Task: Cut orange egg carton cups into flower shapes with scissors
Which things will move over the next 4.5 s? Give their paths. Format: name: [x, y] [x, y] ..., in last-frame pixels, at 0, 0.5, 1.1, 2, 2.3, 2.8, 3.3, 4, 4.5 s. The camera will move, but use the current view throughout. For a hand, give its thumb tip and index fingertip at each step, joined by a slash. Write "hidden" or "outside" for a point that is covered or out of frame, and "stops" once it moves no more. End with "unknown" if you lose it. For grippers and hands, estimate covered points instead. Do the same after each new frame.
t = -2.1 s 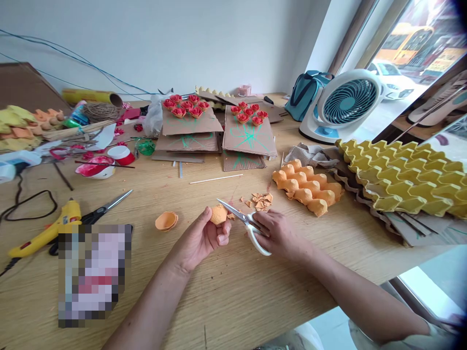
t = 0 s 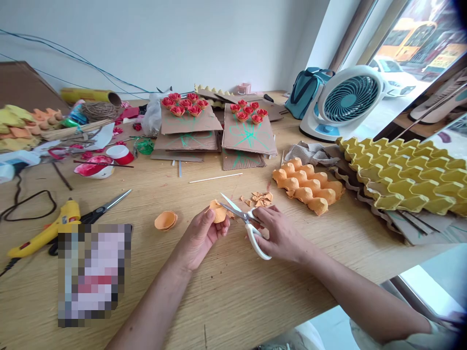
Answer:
orange egg carton cup: [217, 211] [217, 215] [221, 208] [216, 210] [217, 213] [227, 222] [224, 220] [222, 215] [227, 221]
white-handled scissors: [245, 218] [245, 218] [254, 209] [246, 221] stops
left hand: [213, 209]/[225, 215] [209, 208]/[225, 217] [231, 219]/[229, 202] [229, 216]/[220, 204] [233, 219]/[223, 204] [235, 226]/[231, 211] [237, 224]/[228, 209] [237, 222]/[230, 209] [236, 225]/[231, 211]
right hand: [247, 233]/[258, 233] [251, 227]/[258, 228] [249, 223]/[257, 229] [247, 237]/[253, 238] [246, 236]/[257, 235] [247, 238]/[256, 231] [250, 236]/[261, 234] [246, 240]/[256, 232] [248, 239]/[256, 230]

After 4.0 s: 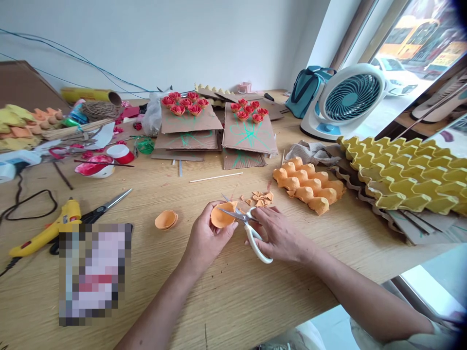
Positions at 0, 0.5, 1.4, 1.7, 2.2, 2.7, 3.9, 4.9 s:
orange egg carton cup: [223, 215] [227, 221] [226, 221] [227, 224] [224, 221] [220, 214] [207, 222] [239, 249]
white-handled scissors: [244, 219] [245, 219] [245, 219] [245, 220] [244, 218] [254, 208] [250, 218] [246, 212]
left hand: [237, 221]/[231, 208] [236, 225]/[232, 211] [236, 228]/[234, 213] [236, 231]/[235, 215] [235, 229]/[234, 215] [233, 221]/[226, 205] [215, 226]/[213, 211] [228, 241]/[234, 242]
right hand: [247, 239]/[256, 232] [248, 239]/[257, 230] [249, 235]/[261, 233] [250, 236]/[262, 234] [248, 231]/[260, 234] [253, 219]/[256, 231] [251, 231]/[265, 236] [239, 252]/[240, 230]

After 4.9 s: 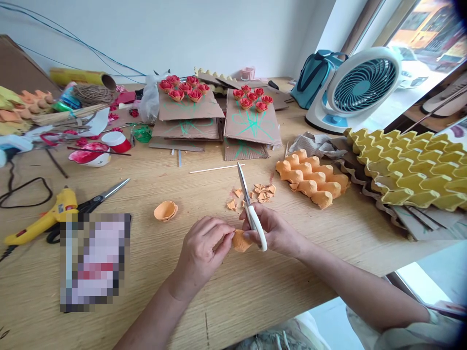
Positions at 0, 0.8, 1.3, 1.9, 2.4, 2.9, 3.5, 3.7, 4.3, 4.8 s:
orange egg carton cup: [241, 241] [241, 243] [239, 244] [240, 245] [240, 250] [235, 244] [234, 232] [228, 225] [224, 227] [209, 222]
white-handled scissors: [249, 204] [247, 205] [249, 207] [251, 205] [246, 210] [246, 212] [251, 226] [262, 201] [254, 200] [239, 220]
left hand: [229, 233]/[236, 235] [229, 236]/[236, 236] [226, 230]/[232, 235] [227, 233]/[232, 239] [231, 237]/[234, 244] [223, 228]/[231, 226] [228, 225]/[242, 224] [229, 229]/[231, 210] [237, 237]/[228, 212] [224, 226]/[216, 209]
right hand: [241, 244]/[242, 222] [240, 243]/[242, 224] [243, 246]/[242, 225] [244, 249]/[244, 226] [239, 248]/[241, 229] [239, 247]/[243, 230] [243, 239]/[244, 232] [245, 224]/[246, 215] [240, 228]/[245, 216] [240, 244]/[254, 234]

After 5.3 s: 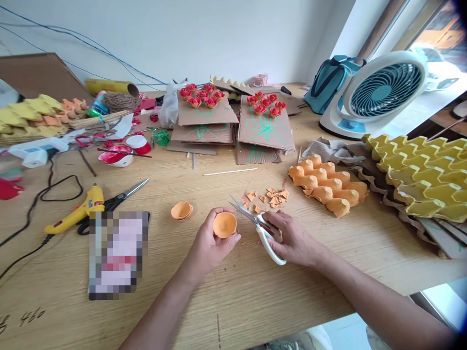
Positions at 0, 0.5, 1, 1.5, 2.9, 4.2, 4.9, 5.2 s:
orange egg carton cup: [225, 225] [195, 208] [198, 209] [208, 212] [236, 222] [224, 215] stops
white-handled scissors: [256, 221] [256, 243] [264, 249] [247, 245] [261, 192] [246, 220] [245, 225] [246, 226]
left hand: [237, 232]/[232, 216] [207, 210]/[193, 196] [209, 211]/[199, 196] [216, 214]/[209, 200] [231, 225]/[231, 231] [218, 213]/[229, 209] [222, 215]/[232, 214] [222, 216]/[232, 213]
right hand: [259, 234]/[270, 237] [264, 256]/[270, 251] [269, 260]/[277, 260] [254, 256]/[261, 251] [256, 209]/[254, 208] [248, 239]/[259, 234] [248, 244]/[259, 237] [250, 244]/[264, 240]

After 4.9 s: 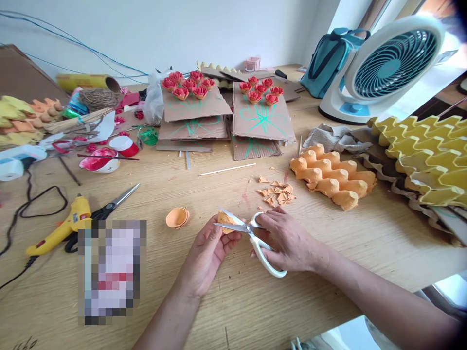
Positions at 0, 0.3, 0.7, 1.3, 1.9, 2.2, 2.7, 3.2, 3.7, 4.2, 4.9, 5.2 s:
orange egg carton cup: [226, 223] [226, 225] [227, 226] [230, 224] [226, 223] [228, 221] [224, 221] [211, 217] [224, 220] [227, 223] stops
white-handled scissors: [248, 228] [249, 230] [250, 230] [249, 229] [250, 230] [250, 226] [254, 221] [248, 223] [249, 228] [250, 231] stops
left hand: [223, 223]/[234, 219] [222, 224]/[233, 218] [223, 226]/[231, 214] [227, 226]/[231, 214] [226, 227]/[225, 209] [234, 231]/[228, 212] [222, 223]/[227, 219] [210, 217]/[213, 221] [227, 227]/[224, 211] [232, 231]/[230, 211] [224, 230]/[225, 208] [225, 227]/[229, 210]
right hand: [253, 250]/[265, 241] [255, 250]/[271, 245] [256, 247]/[274, 247] [254, 249]/[268, 243] [254, 248]/[269, 247] [255, 246]/[264, 238] [255, 237]/[263, 233] [254, 242]/[268, 239] [252, 247]/[267, 243] [253, 253]/[268, 245] [255, 254]/[275, 252] [255, 251]/[269, 247]

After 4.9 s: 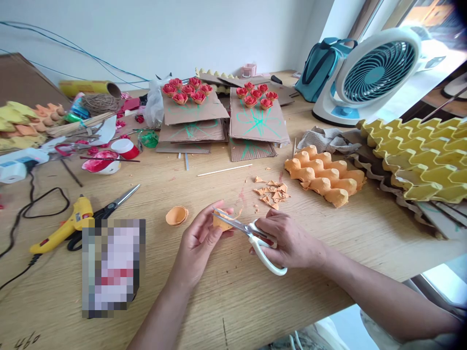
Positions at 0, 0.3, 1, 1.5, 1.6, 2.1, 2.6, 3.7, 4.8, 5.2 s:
orange egg carton cup: [222, 221] [225, 221] [223, 218] [223, 217] [223, 218] [222, 218] [222, 221] [237, 228] [221, 214] [219, 215]
white-handled scissors: [247, 229] [246, 228] [247, 231] [246, 230] [246, 230] [258, 209] [257, 213] [259, 207] [246, 223] [246, 224]
left hand: [221, 225]/[223, 205] [222, 223]/[226, 207] [221, 224]/[222, 205] [226, 226]/[221, 204] [226, 226]/[222, 205] [211, 219]/[217, 209] [219, 225]/[221, 207] [242, 235]/[240, 218] [222, 221]/[218, 204] [223, 223]/[218, 204]
right hand: [250, 248]/[270, 246] [251, 245]/[264, 242] [252, 246]/[268, 246] [251, 246]/[266, 243] [251, 243]/[267, 243] [253, 224]/[258, 231] [252, 229]/[258, 232] [243, 231]/[250, 219] [251, 241]/[261, 234] [252, 243]/[263, 236]

